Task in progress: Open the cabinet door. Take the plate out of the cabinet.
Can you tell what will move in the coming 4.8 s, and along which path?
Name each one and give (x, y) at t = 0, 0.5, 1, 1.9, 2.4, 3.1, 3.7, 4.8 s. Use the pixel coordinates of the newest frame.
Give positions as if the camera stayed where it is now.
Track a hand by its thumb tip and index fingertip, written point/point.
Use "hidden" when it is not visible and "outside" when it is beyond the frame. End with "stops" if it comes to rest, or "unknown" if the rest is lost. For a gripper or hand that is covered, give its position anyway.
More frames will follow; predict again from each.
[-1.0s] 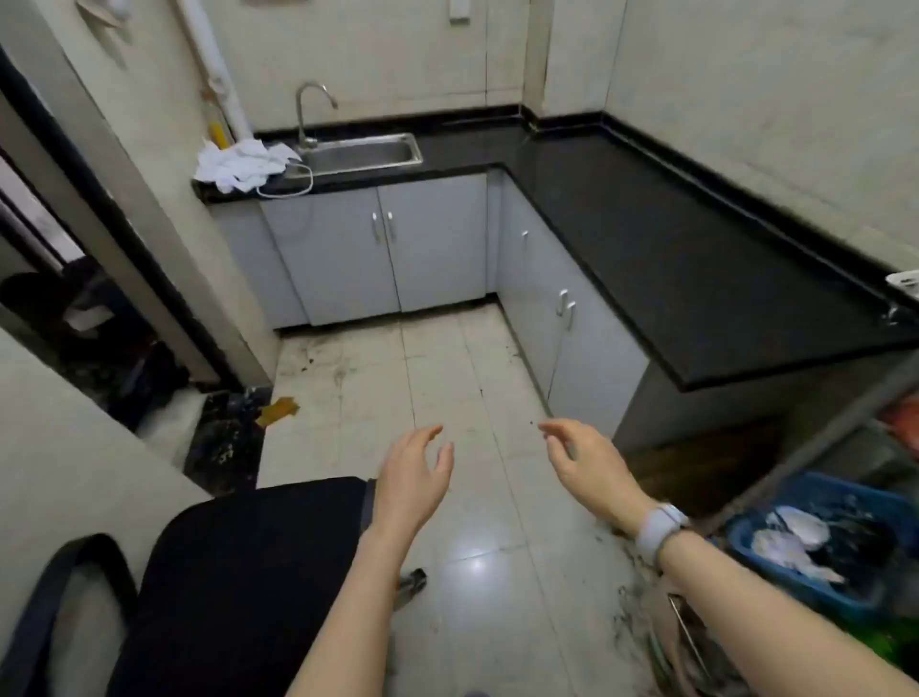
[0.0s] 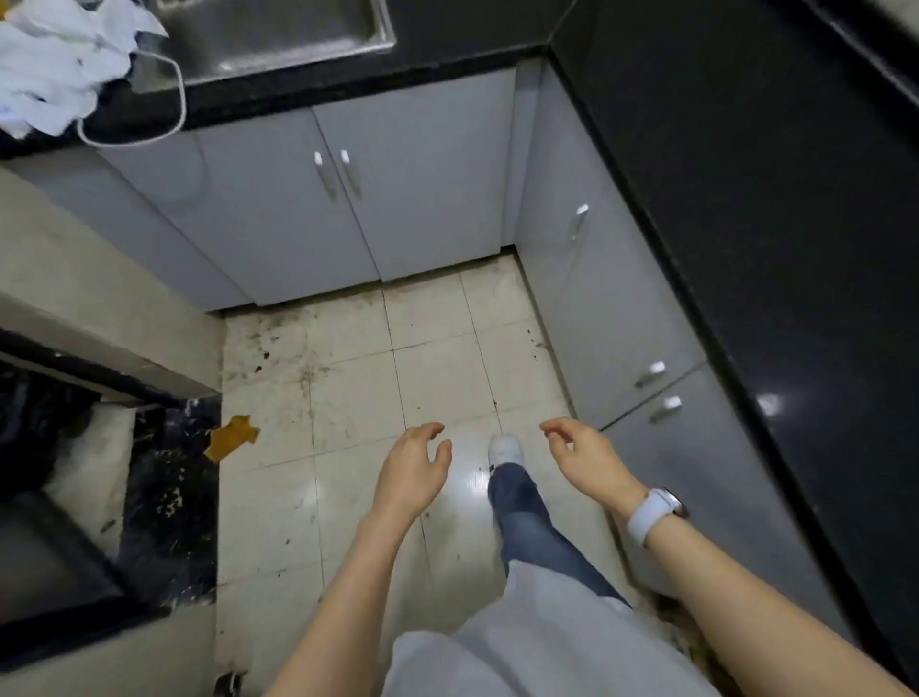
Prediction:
grey cabinet door: (553, 216) (553, 216) (553, 216) (510, 177) (488, 158) (483, 180) stops
white plate with red patterned rim: hidden hidden hidden (596, 189) (596, 189) (596, 189) (602, 201) (612, 256)
left hand: (444, 441)/(440, 425) (469, 201)/(468, 201) (548, 177)/(554, 183) (491, 190)/(494, 201) (434, 114)/(447, 112) (529, 223)/(547, 202) (534, 226)/(556, 213) (635, 227)/(661, 233)
right hand: (553, 435)/(540, 427) (540, 216)/(533, 217) (584, 233)/(600, 249) (492, 206)/(500, 191) (447, 179)/(446, 176) (563, 230)/(562, 226) (575, 227)/(586, 228) (587, 336)/(588, 335)

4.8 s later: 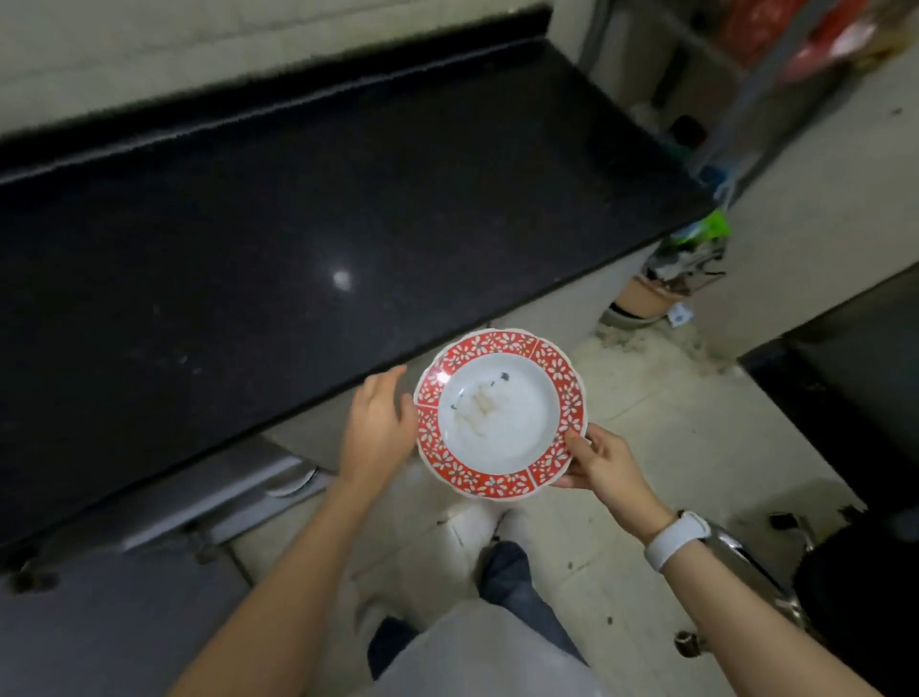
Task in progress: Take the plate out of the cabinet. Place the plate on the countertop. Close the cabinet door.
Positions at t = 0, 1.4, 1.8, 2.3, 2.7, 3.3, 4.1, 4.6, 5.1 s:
grey cabinet door: (122, 628) (122, 628) (122, 628) (122, 628) (122, 628) (122, 628) (136, 628) (194, 588) (200, 522)
white plate with red patterned rim: (500, 412) (582, 63) (547, 39) (550, 42) (550, 42) hidden hidden hidden hidden
left hand: (406, 393)/(402, 366) (556, 158)/(516, 139) (555, 161)/(516, 137) (552, 160)/(514, 137) (527, 230)/(507, 232) (409, 680)/(380, 690) outside outside (177, 582)/(138, 523)
right hand: (566, 427)/(553, 426) (608, 93)/(597, 98) (569, 67)/(561, 75) (583, 100)/(572, 104) (566, 183)/(550, 189) (429, 517)/(417, 531) outside outside (261, 546)/(203, 514)

